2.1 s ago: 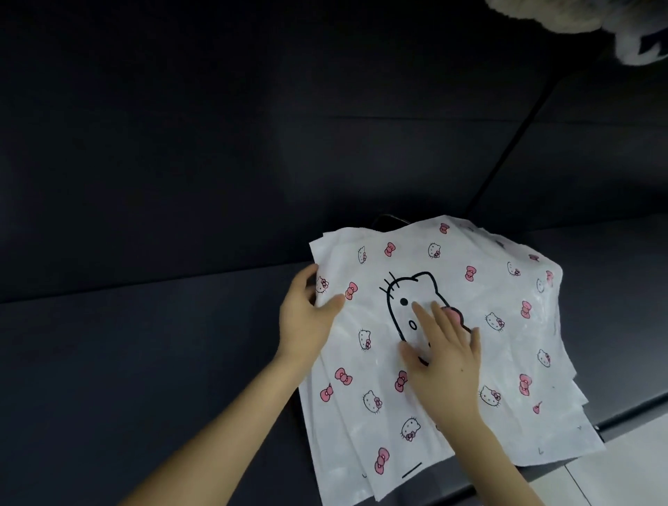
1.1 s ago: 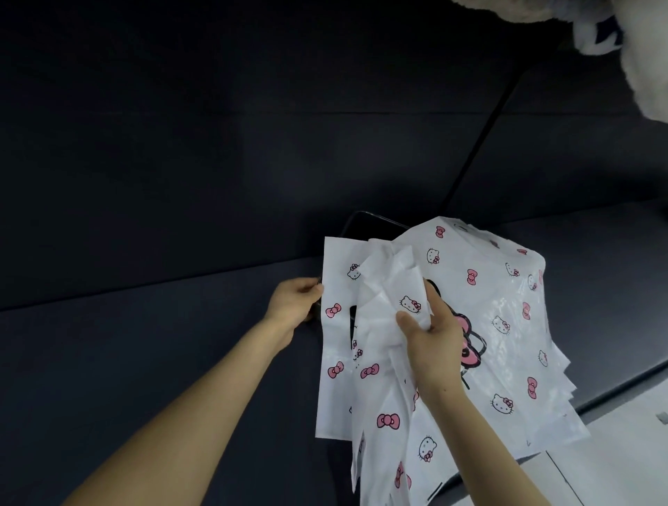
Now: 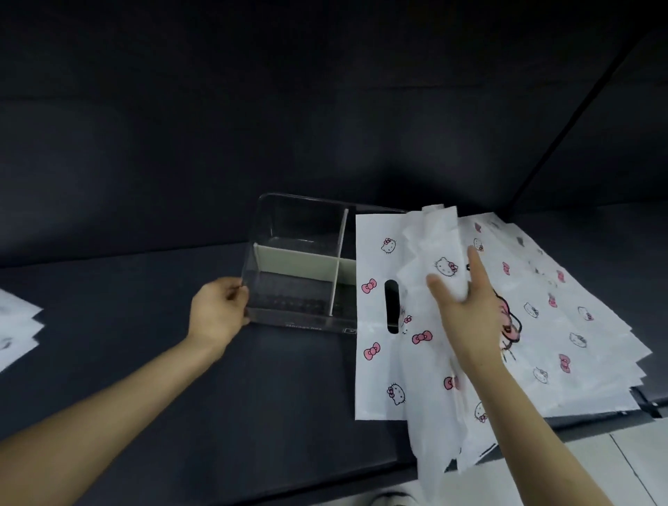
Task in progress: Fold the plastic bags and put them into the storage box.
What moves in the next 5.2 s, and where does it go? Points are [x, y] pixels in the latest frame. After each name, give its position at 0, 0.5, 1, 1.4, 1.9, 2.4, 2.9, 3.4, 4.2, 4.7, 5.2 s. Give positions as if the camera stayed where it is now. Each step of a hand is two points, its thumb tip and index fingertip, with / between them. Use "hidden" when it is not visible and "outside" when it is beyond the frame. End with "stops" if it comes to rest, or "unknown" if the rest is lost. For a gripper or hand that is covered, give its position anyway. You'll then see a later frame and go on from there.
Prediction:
stack of large Hello Kitty plastic bags: [491, 329] [446, 332] [470, 340] [228, 416] stops
clear storage box with green dividers: [324, 266] [282, 271] [242, 282] [241, 272] [245, 262] stops
small Hello Kitty plastic bag: [12, 329] [12, 329] [12, 329] [12, 329] [12, 329] outside outside outside outside [32, 460] [39, 459]
left hand: [243, 284]/[247, 280] [235, 292]/[230, 264] [151, 316]/[146, 289] [157, 303]/[151, 281] [19, 362]/[18, 355] outside outside/[62, 467] outside/[19, 499] outside [84, 481]/[99, 433] [102, 471]/[108, 420]
right hand: [432, 271]/[468, 241] [318, 328]/[363, 268] [368, 333]/[413, 294] [291, 306]/[313, 281] [147, 348]/[164, 318] [92, 409]/[106, 385] [51, 480]/[58, 389] [113, 449]/[160, 458] [149, 429]/[179, 364] [168, 419]/[168, 370] [177, 410]/[180, 371]

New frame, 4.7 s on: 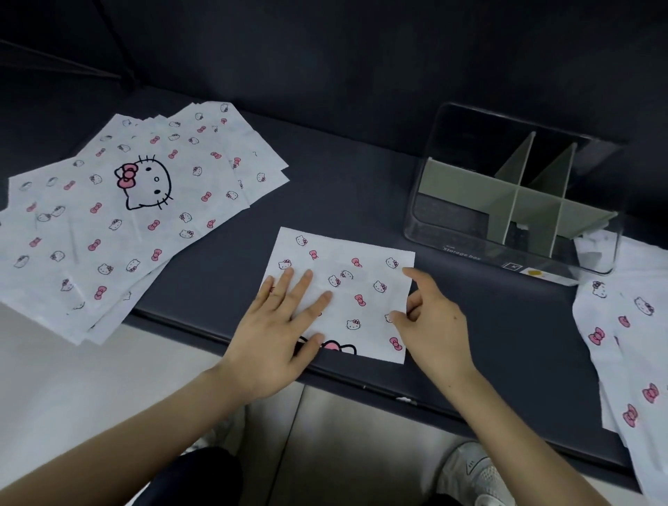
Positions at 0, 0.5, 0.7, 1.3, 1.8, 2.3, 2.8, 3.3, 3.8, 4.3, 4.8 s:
small Hello Kitty plastic bag: [339, 295] [341, 297] [343, 298] [340, 295] [351, 309] [355, 300] [355, 300] [359, 298] [362, 298] [360, 299] [360, 303]
left hand: [321, 328]/[323, 294] [333, 327]/[335, 287] [340, 335]/[335, 287] [336, 332]/[329, 291] [280, 302]/[283, 305] [291, 283]/[285, 267] [337, 300]/[333, 273] [343, 309]/[338, 272] [342, 306]/[337, 272] [338, 302]/[349, 272] [333, 301]/[347, 275]
right hand: [391, 311]/[399, 268] [398, 307]/[407, 273] [347, 330]/[355, 290] [380, 342]/[383, 339] [409, 303]/[411, 317] [403, 278]/[403, 285] [412, 283]/[409, 286] [362, 315]/[363, 285] [398, 326]/[406, 296] [398, 326]/[405, 299] [393, 306]/[402, 281]

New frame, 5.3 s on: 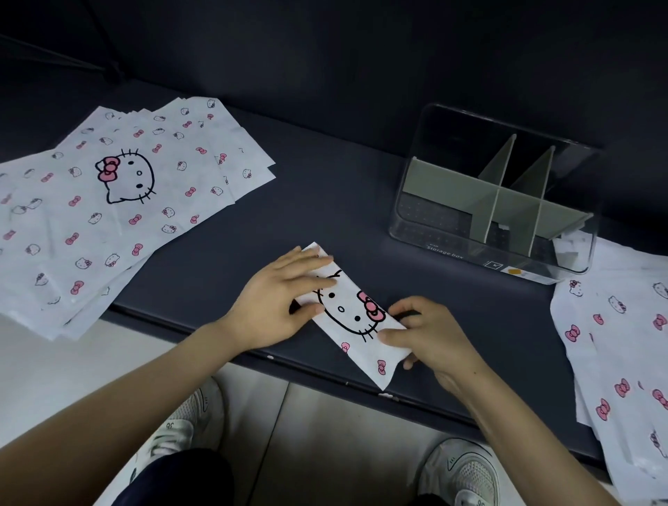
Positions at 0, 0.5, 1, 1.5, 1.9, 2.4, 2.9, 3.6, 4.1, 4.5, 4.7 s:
clear storage box with green dividers: [498, 193] [498, 193] [498, 193] [498, 193] [498, 193] [498, 193] [498, 193] [504, 192] [483, 210] [472, 229] [475, 231]
small Hello Kitty plastic bag: [348, 313] [336, 281] [330, 281] [331, 291] [333, 290] [336, 289] [345, 305] [558, 247] [657, 217] [557, 200] [535, 198]
left hand: [323, 296]/[333, 279] [331, 293]/[312, 322] [313, 288]/[305, 262] [324, 290]/[324, 265] [325, 288]/[323, 262] [319, 289]/[316, 267] [337, 285]/[320, 242] [444, 172]/[417, 138] [392, 193]/[398, 153] [371, 215]/[381, 173] [370, 219]/[377, 177]
right hand: [377, 335]/[385, 318] [384, 268]/[369, 282] [347, 282]/[354, 300] [348, 286]/[351, 297] [344, 281]/[349, 269] [355, 297]/[371, 286] [359, 310]/[370, 308] [577, 258]/[572, 254] outside [566, 213]/[569, 211] [528, 209]/[535, 209]

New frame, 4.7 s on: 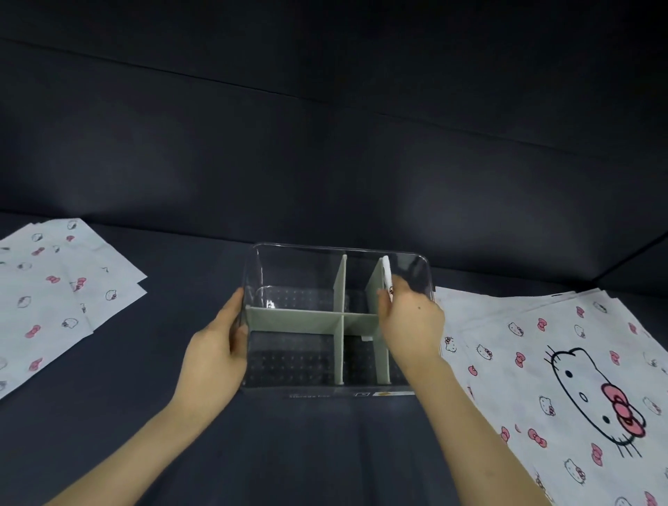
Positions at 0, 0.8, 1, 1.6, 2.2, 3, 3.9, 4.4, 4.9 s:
small Hello Kitty plastic bag: [387, 278] [381, 289] stops
small Hello Kitty plastic bag: [44, 308] [44, 308] [44, 308] outside [26, 386] [6, 416] [39, 440] [41, 440] [46, 440]
left hand: [241, 325]/[242, 283] [206, 328]/[205, 293] [94, 338]/[94, 322] outside/[12, 364] [94, 408]/[115, 403] outside [89, 445]/[104, 405] [96, 456]/[99, 408] [109, 461]/[96, 406]
right hand: [387, 286]/[395, 283] [372, 300]/[389, 288] [281, 321]/[295, 303] [141, 408]/[159, 381] [160, 389]/[174, 309] [165, 342]/[159, 350] [157, 396]/[191, 406] [172, 386]/[197, 403] [177, 431]/[185, 392]

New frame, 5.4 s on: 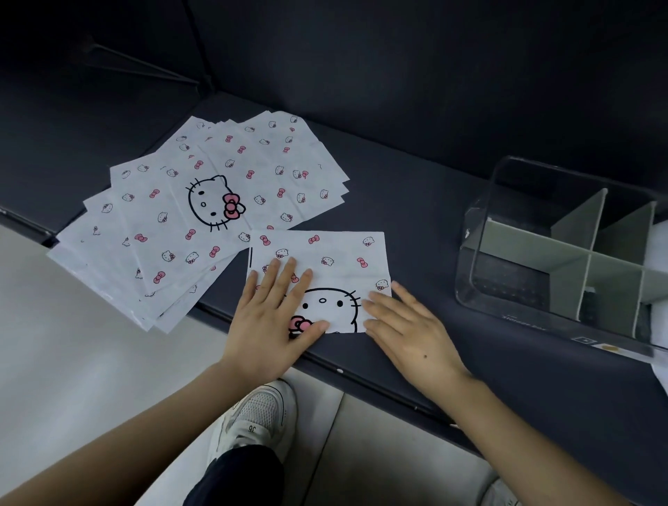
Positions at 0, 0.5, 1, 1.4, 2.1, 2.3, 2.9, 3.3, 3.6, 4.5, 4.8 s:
small Hello Kitty plastic bag: [319, 283] [315, 269] [315, 259] [317, 256] [319, 259] [318, 260] [319, 259] [323, 270] [352, 275] [365, 302] [367, 303]
left hand: [327, 316]/[309, 275] [274, 294]/[287, 273] [261, 255]/[253, 261] [261, 246]/[248, 237] [332, 266]/[315, 225] [336, 270]/[317, 225] [336, 268]/[316, 223] [338, 277]/[322, 237] [338, 307]/[366, 272] [348, 278]/[357, 275] [324, 320]/[343, 298]
right hand: [374, 322]/[374, 324] [374, 273]/[372, 282] [367, 249]/[371, 258] [373, 245]/[386, 263] [364, 260]/[368, 230] [347, 272]/[344, 250] [363, 251]/[376, 225] [381, 268]/[371, 248] [392, 298]/[391, 272] [377, 300]/[376, 302] [376, 306]/[379, 305]

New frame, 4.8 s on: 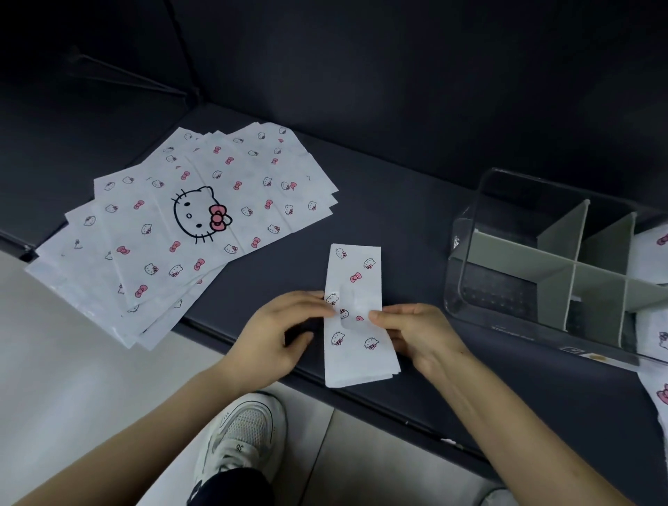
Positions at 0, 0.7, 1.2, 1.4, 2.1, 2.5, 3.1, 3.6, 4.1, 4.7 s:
small Hello Kitty plastic bag: [649, 255] [649, 255] [649, 255] [649, 255] [649, 255] [649, 255] [649, 255] [649, 255] [649, 255] [639, 266]
small Hello Kitty plastic bag: [356, 315] [349, 282] [344, 284] [337, 282] [329, 281] [329, 281] [335, 278] [351, 295] [586, 286] outside
left hand: [313, 333]/[333, 311] [327, 283]/[324, 284] [322, 280]/[318, 273] [313, 282]/[313, 272] [313, 279]/[313, 257] [324, 290]/[319, 259] [328, 290]/[313, 263] [353, 274]/[326, 229] [535, 267]/[535, 257] [651, 246]/outside
right hand: [365, 319]/[369, 317] [363, 287]/[370, 278] [361, 280]/[367, 299] [358, 275]/[367, 303] [352, 269]/[369, 300] [341, 281]/[348, 259] [354, 296]/[371, 293] [376, 308]/[379, 278] [624, 293]/[618, 286] outside

